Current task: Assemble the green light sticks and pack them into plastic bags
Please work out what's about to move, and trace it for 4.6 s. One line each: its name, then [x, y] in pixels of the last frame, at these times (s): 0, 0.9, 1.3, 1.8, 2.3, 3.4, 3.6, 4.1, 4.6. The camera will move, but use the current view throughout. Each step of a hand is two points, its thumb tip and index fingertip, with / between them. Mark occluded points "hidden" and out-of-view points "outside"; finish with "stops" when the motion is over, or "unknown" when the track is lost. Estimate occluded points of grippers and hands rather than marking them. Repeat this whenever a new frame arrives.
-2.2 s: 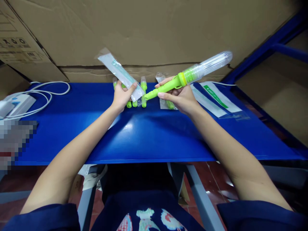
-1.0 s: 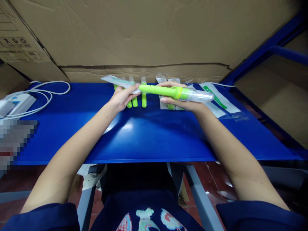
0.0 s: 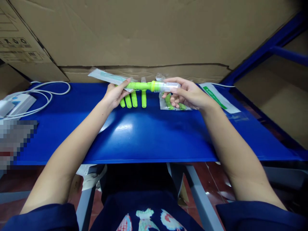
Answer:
green light stick with clear cap: [152, 86] [144, 84] [137, 87] [133, 83] [133, 85] [133, 83] [134, 82] [137, 81] [138, 80]
clear plastic bag with green label: [111, 78] [117, 78] [120, 78] [125, 78] [132, 83] [133, 83] [134, 83] [137, 82] [138, 79]
left hand: [131, 78]/[127, 79] [139, 77]/[135, 80] [141, 80]/[135, 82] [147, 83]/[142, 86] [150, 90]/[146, 91] [145, 92]/[143, 92] [148, 97]/[145, 96] [152, 102]/[147, 99] [150, 109]/[147, 97]
right hand: [169, 93]/[162, 83] [159, 92]/[154, 85] [155, 96]/[149, 86] [151, 98]/[155, 91] [152, 101]/[147, 92] [149, 112]/[147, 95] [150, 104]/[153, 102] [148, 106]/[152, 105] [146, 108]/[148, 98]

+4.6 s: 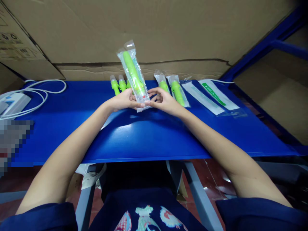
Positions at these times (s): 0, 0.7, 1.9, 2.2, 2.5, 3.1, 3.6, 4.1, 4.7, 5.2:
green light stick with clear cap: [135, 77] [143, 68] [147, 70] [148, 76] [148, 85] [156, 91] [159, 91] [148, 95] [149, 94] [151, 91]
clear plastic bag with green label: [135, 76] [143, 66] [147, 69] [149, 76] [149, 85] [157, 92] [159, 91] [148, 96] [149, 96] [152, 93]
left hand: [148, 106]/[145, 95] [150, 103]/[144, 102] [151, 93]/[140, 100] [143, 90]/[140, 96] [139, 94]/[139, 95] [134, 88]/[135, 86] [147, 108]/[140, 101] [153, 113]/[138, 115] [149, 108]/[137, 114] [153, 104]/[144, 107]
right hand: [144, 106]/[146, 96] [144, 104]/[143, 102] [146, 96]/[144, 96] [148, 96]/[150, 99] [147, 102]/[152, 103] [170, 102]/[171, 100] [174, 76]/[170, 72] [145, 76]/[145, 76] [179, 79]/[176, 81] [187, 87]/[182, 87]

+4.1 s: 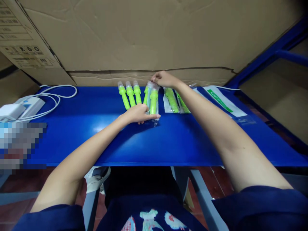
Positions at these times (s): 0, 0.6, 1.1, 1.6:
left hand: [159, 118]/[144, 120] [155, 113]/[143, 118] [159, 110]/[149, 111] [145, 98]/[140, 97]
right hand: [151, 82]/[150, 82] [185, 86]/[182, 88] [193, 94]/[187, 94] [218, 91]/[218, 92]

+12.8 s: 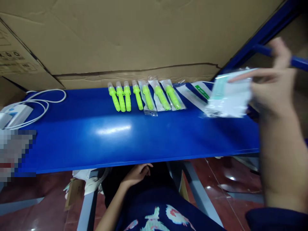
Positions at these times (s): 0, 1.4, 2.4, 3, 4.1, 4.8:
clear plastic bag with green label: [229, 95] [201, 103] [195, 90] [129, 88] [140, 111] [127, 111]
left hand: [148, 167]/[153, 167] [121, 99]/[124, 95] [116, 89]/[118, 87] [139, 95]/[137, 96] [133, 95]/[132, 96] [123, 85]/[130, 98]
right hand: [223, 75]/[224, 71] [175, 93]/[171, 82] [196, 96]/[200, 96] [137, 96]/[142, 100] [139, 109]/[144, 107] [143, 89]/[145, 86]

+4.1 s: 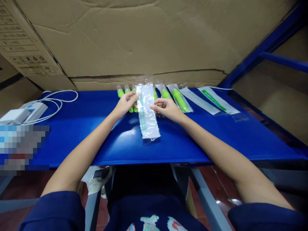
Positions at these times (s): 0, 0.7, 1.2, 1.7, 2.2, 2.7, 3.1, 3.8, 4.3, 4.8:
clear plastic bag with green label: [148, 112] [135, 111] [137, 79] [133, 93] [119, 86] [117, 89] [120, 91] [121, 90] [124, 91] [121, 91]
green light stick with clear cap: [135, 98] [135, 98] [135, 98] [135, 98] [135, 98] [135, 96] [147, 96] [150, 109] stops
left hand: [142, 96]/[141, 98] [133, 87]/[138, 100] [144, 93]/[146, 96] [143, 94]/[139, 99] [122, 83]/[118, 86] [122, 85]/[117, 89] [123, 87]/[120, 91] [124, 86]/[120, 89] [131, 87]/[125, 91] [129, 88]/[122, 90]
right hand: [147, 110]/[152, 108] [152, 90]/[154, 88] [153, 97]/[155, 97] [143, 107]/[143, 105] [139, 91]/[142, 100] [135, 99]/[140, 102] [150, 107]/[156, 106] [153, 119]/[158, 115] [153, 119]/[158, 116] [155, 118]/[160, 115]

